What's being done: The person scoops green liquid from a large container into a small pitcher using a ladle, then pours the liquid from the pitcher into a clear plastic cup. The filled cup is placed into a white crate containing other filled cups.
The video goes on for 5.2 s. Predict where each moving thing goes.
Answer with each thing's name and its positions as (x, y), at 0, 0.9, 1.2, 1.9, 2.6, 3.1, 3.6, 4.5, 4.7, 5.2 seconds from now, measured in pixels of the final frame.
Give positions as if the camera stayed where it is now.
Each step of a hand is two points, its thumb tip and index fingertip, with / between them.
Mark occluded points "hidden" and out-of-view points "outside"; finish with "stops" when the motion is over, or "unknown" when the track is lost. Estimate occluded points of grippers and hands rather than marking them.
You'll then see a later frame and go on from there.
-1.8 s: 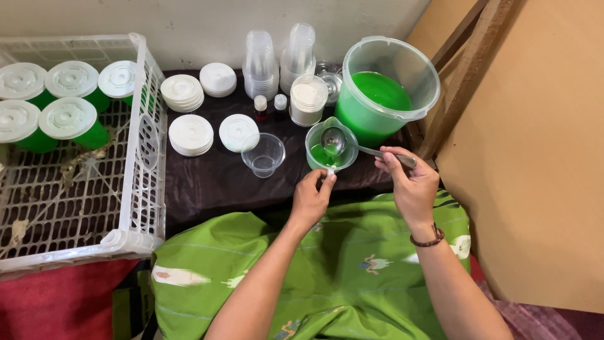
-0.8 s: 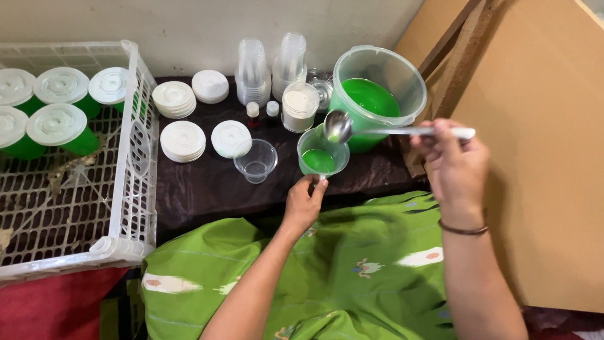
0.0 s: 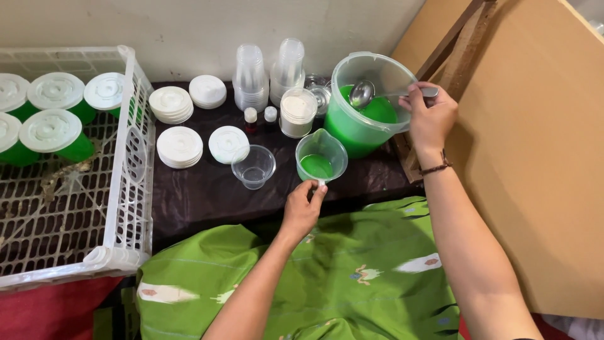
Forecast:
metal ladle: (391, 94) (398, 97) (393, 100) (395, 100) (413, 91) (371, 141) (365, 152) (355, 158) stops
right hand: (413, 87)/(414, 85) (432, 84)/(430, 85) (425, 86)/(423, 88) (428, 87)/(426, 88) (461, 73)/(458, 82) (408, 132)/(406, 132) (398, 149)/(397, 148) (384, 158)/(383, 154) stops

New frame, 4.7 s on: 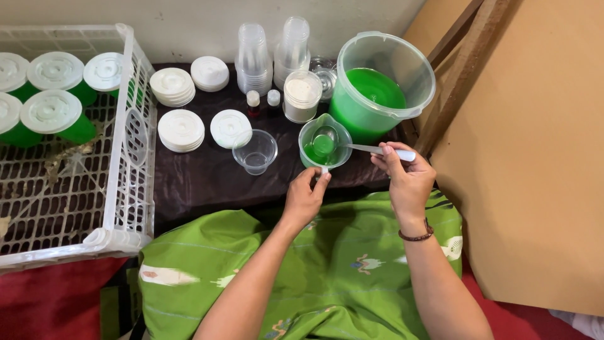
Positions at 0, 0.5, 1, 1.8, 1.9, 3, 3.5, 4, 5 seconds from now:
metal ladle: (360, 147) (360, 148) (360, 147) (360, 146) (359, 145) (373, 146) (432, 86) (419, 78) (406, 89)
right hand: (388, 148)/(388, 144) (390, 149)/(390, 145) (389, 149)/(389, 145) (387, 150)/(386, 145) (386, 150)/(385, 145) (409, 143)/(407, 139) (488, 77)/(485, 81) (450, 70)/(451, 70) (434, 78)/(434, 77)

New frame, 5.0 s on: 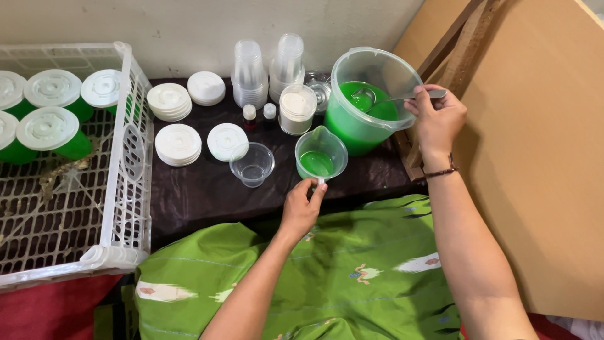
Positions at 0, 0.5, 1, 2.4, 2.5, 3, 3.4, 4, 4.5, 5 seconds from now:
metal ladle: (394, 99) (403, 95) (397, 98) (397, 99) (399, 98) (406, 93) (430, 80) (378, 131) (361, 153) (356, 158)
right hand: (421, 89)/(421, 88) (437, 81)/(436, 83) (433, 84)/(432, 87) (430, 84)/(431, 88) (431, 83)/(431, 86) (443, 77)/(444, 85) (482, 62)/(478, 71) (416, 119)/(416, 120) (393, 147)/(391, 146) (386, 154)/(386, 151)

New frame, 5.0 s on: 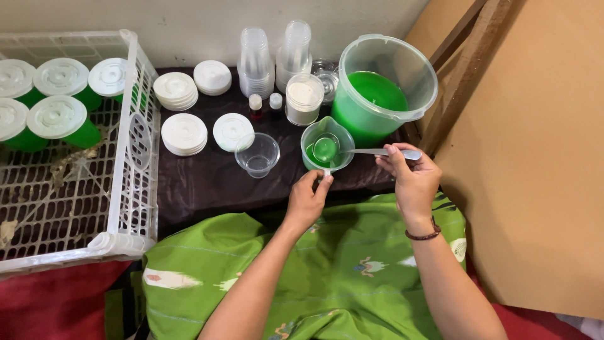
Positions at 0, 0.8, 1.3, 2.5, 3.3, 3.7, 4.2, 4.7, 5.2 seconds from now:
metal ladle: (362, 151) (362, 151) (363, 151) (362, 150) (361, 149) (361, 149) (360, 147) (364, 150) (426, 94)
right hand: (393, 147)/(394, 145) (391, 149)/(393, 146) (392, 149)/(393, 148) (392, 151)/(393, 148) (392, 153)/(392, 149) (390, 154)/(390, 149) (388, 155)/(388, 151) (397, 149)/(396, 147) (480, 80)/(476, 85)

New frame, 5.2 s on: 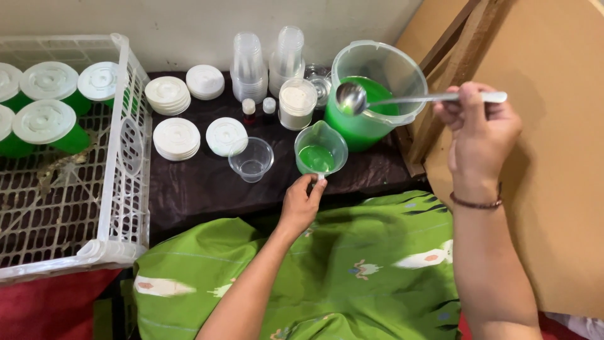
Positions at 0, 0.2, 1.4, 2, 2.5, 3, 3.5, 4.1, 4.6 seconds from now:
metal ladle: (415, 99) (428, 72) (393, 89) (396, 91) (398, 91) (398, 90) (424, 76) (407, 92) (362, 139)
right hand: (467, 85)/(463, 91) (478, 60)/(477, 65) (424, 73)/(425, 72) (432, 73)/(431, 76) (432, 73)/(431, 78) (434, 73)/(434, 78) (469, 56)/(466, 66) (455, 70)/(451, 78) (396, 127)/(396, 127)

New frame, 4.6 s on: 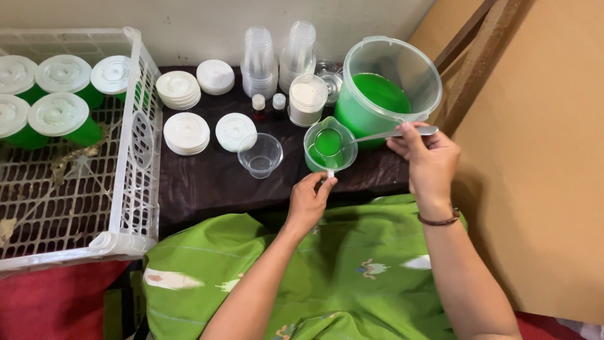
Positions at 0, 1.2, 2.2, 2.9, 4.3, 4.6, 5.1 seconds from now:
metal ladle: (372, 137) (357, 156) (357, 155) (359, 153) stops
right hand: (407, 124)/(407, 125) (387, 150)/(387, 150) (384, 152)/(386, 151) (387, 152)/(389, 150) stops

